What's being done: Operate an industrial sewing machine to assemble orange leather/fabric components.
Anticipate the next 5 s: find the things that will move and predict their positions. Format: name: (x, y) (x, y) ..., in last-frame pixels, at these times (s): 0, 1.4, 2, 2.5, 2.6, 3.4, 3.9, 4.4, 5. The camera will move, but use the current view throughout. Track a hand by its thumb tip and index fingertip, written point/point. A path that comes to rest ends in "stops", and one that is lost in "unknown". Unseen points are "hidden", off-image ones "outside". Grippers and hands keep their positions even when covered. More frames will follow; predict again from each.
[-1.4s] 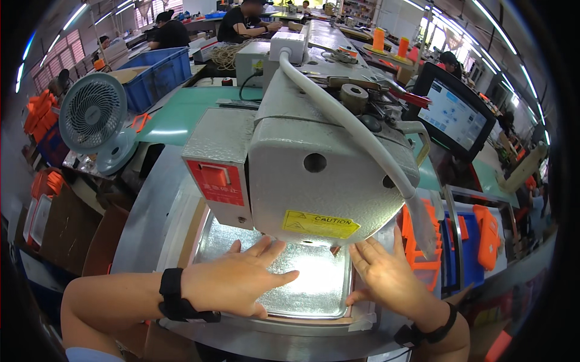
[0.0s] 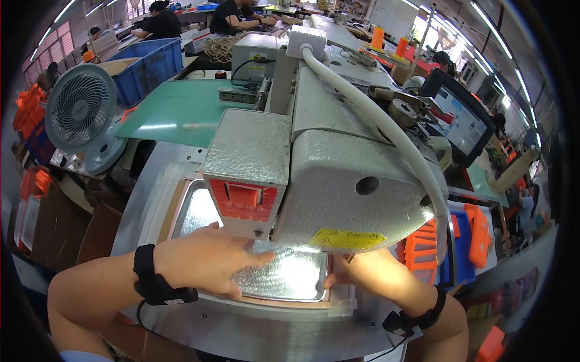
orange first-aid case shell with silver lining: (254, 249) (299, 255) (295, 252) (281, 264) (281, 264) (234, 275) (120, 257) (116, 225) (151, 222)
left hand: (237, 295)/(268, 256) (272, 269)/(275, 236) (280, 264)/(281, 232) (274, 315)/(290, 263) (272, 314)/(285, 260) outside/(159, 279) (122, 311)/(126, 288) (112, 278)/(117, 254) (134, 280)/(139, 248)
right hand: (323, 287)/(334, 251) (370, 230)/(349, 198) (351, 242)/(349, 204) (343, 289)/(358, 245) (344, 285)/(361, 242) (307, 268)/(313, 257) (281, 318)/(273, 309) (335, 239)/(329, 241) (352, 243)/(348, 241)

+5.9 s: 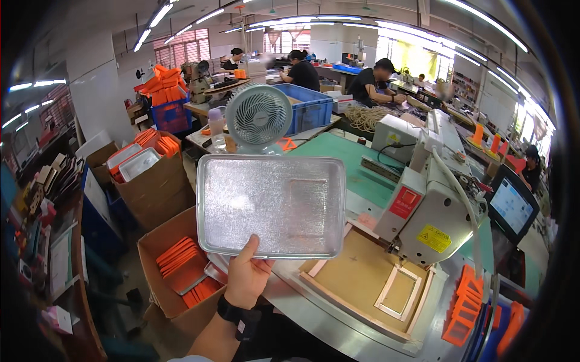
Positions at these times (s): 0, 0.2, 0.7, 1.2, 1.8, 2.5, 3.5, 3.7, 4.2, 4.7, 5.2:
orange first-aid case shell with silver lining: (271, 206) (264, 208) (202, 237) (198, 239) (202, 254) hidden hidden hidden hidden hidden hidden
orange rectangular window frame: (458, 331) (458, 331) (458, 331) (458, 331) (458, 331) (458, 331) (458, 331) (460, 332) (467, 329) (407, 297) (405, 290)
left hand: (252, 237)/(253, 229) (246, 229)/(260, 221) (245, 235)/(275, 225) (240, 235)/(267, 222) (179, 256)/(163, 250) (292, 249)/(308, 232) (328, 251)/(344, 230) (340, 260)/(358, 241) (366, 285)/(389, 279) (384, 301)/(399, 286) (375, 298)/(389, 290)

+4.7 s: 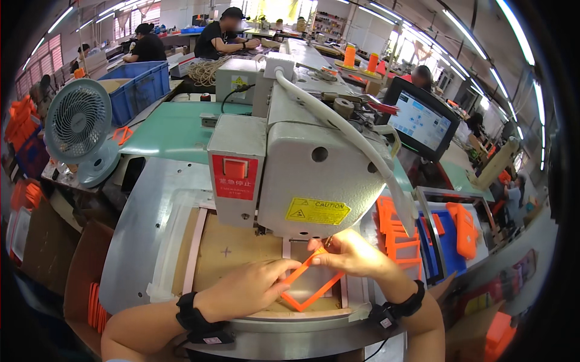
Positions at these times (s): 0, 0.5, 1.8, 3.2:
orange rectangular window frame: (313, 280) (308, 264) (308, 268) (308, 275)
left hand: (288, 288)/(298, 261) (276, 284)/(288, 268) (271, 287)/(295, 264) (259, 288)/(281, 276)
right hand: (313, 259)/(316, 254) (318, 248)/(318, 238) (320, 278)/(318, 246) (434, 333)/(435, 330)

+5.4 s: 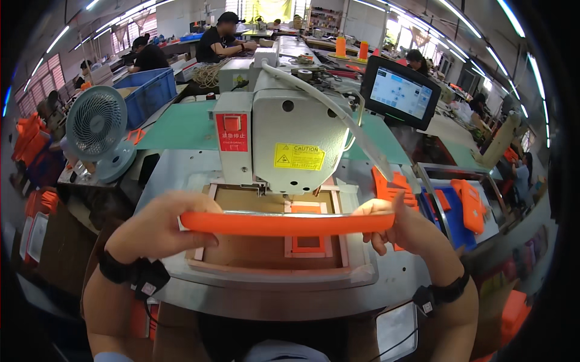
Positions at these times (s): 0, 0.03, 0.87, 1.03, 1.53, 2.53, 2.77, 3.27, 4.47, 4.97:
orange first-aid case shell with silver lining: (287, 223) (287, 218) (276, 231) (276, 232) (276, 232) (282, 230) (292, 226) (299, 228) (273, 237) (272, 238)
left hand: (218, 251)/(219, 234) (217, 246)/(218, 227) (222, 275)/(231, 259) (222, 275)/(231, 260) (236, 281)/(230, 255) (261, 277)/(272, 233) (259, 281)/(272, 234) (257, 282)/(279, 239) (267, 279)/(291, 237) (267, 281)/(292, 238)
right hand: (401, 189)/(355, 225) (399, 187)/(355, 223) (343, 278)/(339, 239) (342, 275)/(338, 237) (339, 264)/(338, 209) (334, 265)/(338, 208) (336, 250)/(334, 207) (338, 253)/(336, 226) (345, 260)/(338, 210) (342, 263)/(337, 211)

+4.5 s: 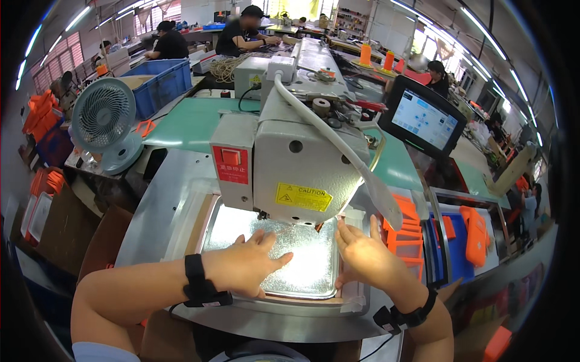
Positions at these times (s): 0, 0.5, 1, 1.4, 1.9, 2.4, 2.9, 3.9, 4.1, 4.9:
orange first-aid case shell with silver lining: (271, 252) (269, 253) (269, 253) (266, 254) (249, 249) (247, 237) (251, 235) (279, 240) (284, 239) (274, 245)
left hand: (259, 295)/(289, 256) (259, 297)/(289, 257) (258, 295)/(286, 258) (257, 296)/(284, 259) (236, 292)/(266, 257) (234, 278)/(263, 244) (236, 261)/(267, 245) (259, 248)/(256, 232) (267, 248)/(265, 234) (264, 273)/(271, 261)
right hand: (339, 284)/(340, 233) (336, 288)/(339, 234) (336, 288)/(339, 234) (334, 289)/(338, 235) (316, 286)/(322, 235) (314, 275)/(320, 233) (315, 258)/(315, 228) (339, 217)/(327, 195) (340, 207)/(325, 183) (341, 261)/(338, 215)

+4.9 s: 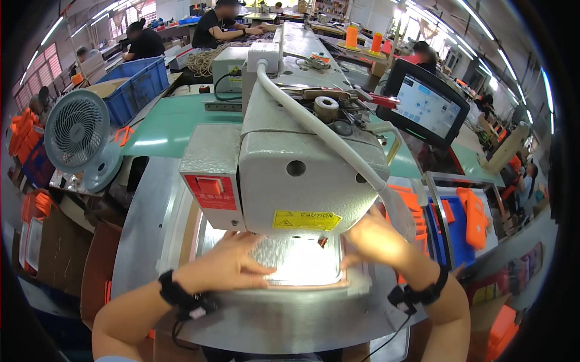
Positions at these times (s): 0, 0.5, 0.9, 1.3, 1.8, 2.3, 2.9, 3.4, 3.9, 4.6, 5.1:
orange first-aid case shell with silver lining: (272, 253) (272, 263) (274, 262) (275, 268) (277, 269) (275, 270) (277, 268) (270, 266) (262, 263) (221, 262) (198, 267)
left hand: (264, 285)/(270, 270) (263, 313)/(270, 297) (258, 312)/(266, 296) (256, 314)/(264, 299) (296, 297)/(297, 288) (293, 291)/(292, 288) (290, 292)/(288, 287) (199, 273)/(187, 248) (185, 274)/(188, 263) (165, 298)/(142, 242) (136, 304)/(121, 249)
right hand: (344, 262)/(337, 214) (341, 292)/(340, 235) (338, 292)/(338, 233) (335, 296)/(335, 243) (339, 299)/(341, 250) (337, 298)/(339, 252) (336, 294)/(338, 238) (335, 288)/(336, 239) (328, 279)/(332, 233) (301, 271)/(305, 238) (281, 280)/(284, 255)

